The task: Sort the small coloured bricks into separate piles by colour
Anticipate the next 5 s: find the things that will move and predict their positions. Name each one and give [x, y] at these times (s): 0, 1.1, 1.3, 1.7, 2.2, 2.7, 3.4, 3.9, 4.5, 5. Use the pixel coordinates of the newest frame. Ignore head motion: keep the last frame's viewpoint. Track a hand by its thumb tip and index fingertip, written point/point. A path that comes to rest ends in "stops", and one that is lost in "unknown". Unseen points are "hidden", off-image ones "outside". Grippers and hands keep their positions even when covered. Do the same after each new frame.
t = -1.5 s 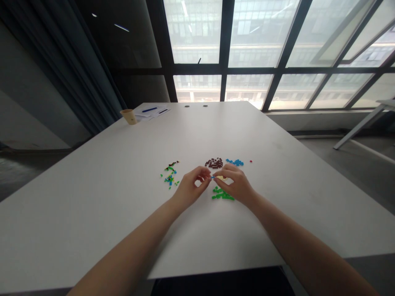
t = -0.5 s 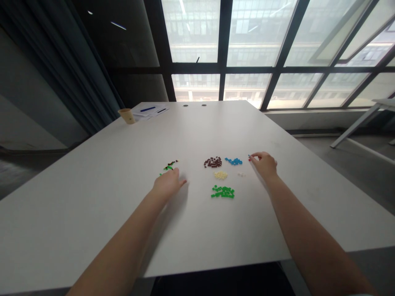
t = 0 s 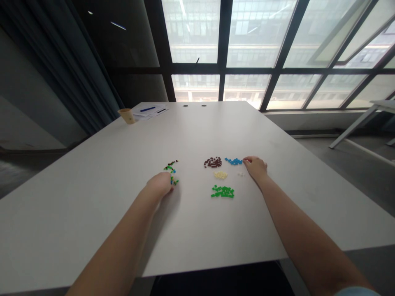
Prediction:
small green brick: hidden hidden hidden [205, 176] [210, 177] [213, 187] hidden hidden hidden hidden
left hand: [171, 189]/[170, 188] [173, 180]/[174, 180] [179, 178]/[180, 179] [204, 177]/[207, 174] [207, 179]/[208, 170] [205, 183]/[208, 174] [173, 175]/[176, 176] [179, 178]/[182, 179] [210, 178]/[208, 171] [211, 180]/[207, 171]
right hand: [245, 160]/[243, 161] [245, 162]/[241, 163] [243, 162]/[238, 163] [227, 169]/[221, 170] [214, 178]/[212, 178] [215, 187]/[213, 189] [224, 175]/[219, 176] [225, 173]/[222, 175] [225, 168]/[221, 167] [216, 180]/[211, 178]

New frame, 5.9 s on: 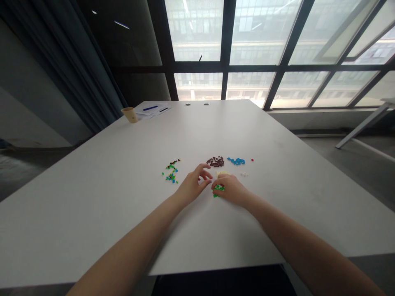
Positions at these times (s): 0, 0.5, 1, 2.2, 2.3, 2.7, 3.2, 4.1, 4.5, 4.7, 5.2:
small cream brick: hidden hidden hidden [211, 174] [213, 175] [213, 177] [219, 171] hidden hidden hidden hidden
small green brick: hidden hidden hidden hidden hidden hidden hidden [181, 186] [181, 186] [181, 185] [194, 182]
left hand: [211, 181]/[211, 169] [182, 173]/[185, 174] [176, 183]/[177, 181] [211, 175]/[211, 175] [212, 176]/[212, 175] [212, 178]/[211, 174] [211, 176]/[210, 172] [181, 175]/[185, 176] [180, 187]/[181, 185] [179, 185]/[181, 185] [190, 179]/[193, 180]
right hand: [214, 192]/[212, 192] [222, 187]/[213, 191] [234, 171]/[227, 172] [222, 175]/[217, 174] [219, 177]/[215, 175] [216, 179]/[214, 177] [222, 174]/[219, 172] [235, 172]/[233, 173] stops

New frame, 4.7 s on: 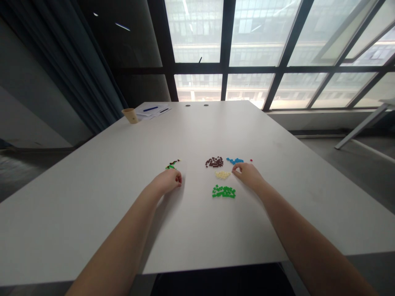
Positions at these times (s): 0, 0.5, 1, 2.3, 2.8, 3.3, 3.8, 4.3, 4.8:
small green brick: [180, 185] [193, 182] [209, 178] [211, 181] [212, 183] [221, 184] hidden hidden hidden
left hand: [179, 185]/[180, 185] [189, 178]/[192, 180] [209, 179]/[211, 174] [209, 183]/[213, 173] [212, 184]/[213, 172] [210, 179]/[207, 169] [201, 172]/[201, 165] [174, 183]/[177, 181] [200, 175]/[200, 176]
right hand: [234, 171]/[233, 172] [233, 172]/[232, 173] [224, 175]/[222, 176] [215, 181]/[212, 182] [213, 183]/[213, 187] [223, 183]/[220, 185] [229, 180]/[221, 183] [230, 175]/[222, 178] [229, 174]/[222, 175]

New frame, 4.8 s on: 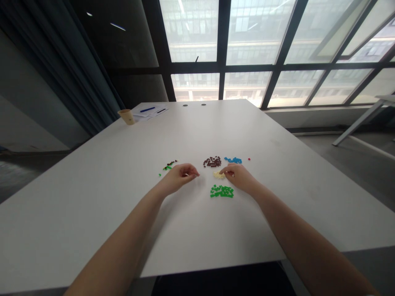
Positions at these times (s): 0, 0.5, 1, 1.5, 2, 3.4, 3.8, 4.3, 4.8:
small green brick: [199, 175] [210, 181] [212, 181] [213, 182] [211, 182] [227, 185] [228, 185] [228, 185] hidden
left hand: [198, 176]/[197, 177] [210, 183]/[209, 175] [210, 181]/[211, 176] [212, 183]/[212, 181] [213, 184]/[212, 183] [180, 159]/[178, 156] [179, 159]/[176, 156] [179, 159]/[176, 156] [172, 179]/[174, 177]
right hand: [227, 173]/[220, 175] [226, 174]/[218, 176] [225, 174]/[217, 176] [220, 175]/[214, 174] [214, 182]/[211, 184] [231, 183]/[227, 185] [234, 183]/[228, 186] stops

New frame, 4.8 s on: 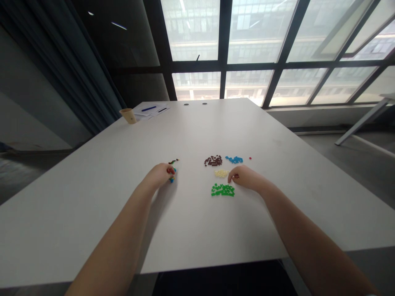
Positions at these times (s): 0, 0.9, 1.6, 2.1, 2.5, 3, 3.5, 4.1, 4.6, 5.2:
small yellow brick: hidden [210, 177] [208, 180] [232, 174] [248, 187] stops
left hand: [173, 177]/[175, 175] [209, 178]/[209, 178] [210, 182]/[210, 184] [207, 173]/[212, 175] [205, 171]/[209, 174] [177, 168]/[178, 169] [173, 176]/[173, 176] [191, 176]/[190, 177] [211, 180]/[212, 175] [213, 182]/[211, 173]
right hand: [237, 179]/[229, 184] [233, 171]/[225, 172] [213, 182]/[209, 182] [233, 175]/[232, 176] [250, 188]/[248, 187] [242, 166]/[254, 170] [238, 168]/[251, 171] [238, 168]/[250, 172] [233, 170]/[245, 174] [222, 175]/[231, 181]

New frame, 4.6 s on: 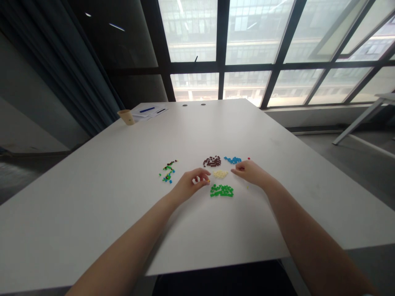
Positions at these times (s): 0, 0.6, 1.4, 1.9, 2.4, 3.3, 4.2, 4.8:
small yellow brick: [209, 181] [212, 183] [218, 181] [248, 185] stops
small blue brick: [170, 182] [170, 182] [170, 182] [170, 182] [170, 182] hidden [209, 177] [212, 175]
left hand: [210, 182]/[210, 176] [212, 183]/[210, 175] [212, 184]/[212, 174] [210, 183]/[213, 176] [179, 168]/[181, 170] [188, 173]/[189, 174] [208, 181]/[209, 174] [210, 183]/[208, 172]
right hand: [231, 171]/[243, 175] [221, 176]/[230, 182] [221, 182]/[219, 184] [249, 185]/[248, 185] [243, 172]/[252, 176] [241, 165]/[253, 168] [214, 181]/[214, 178] [216, 176]/[215, 175]

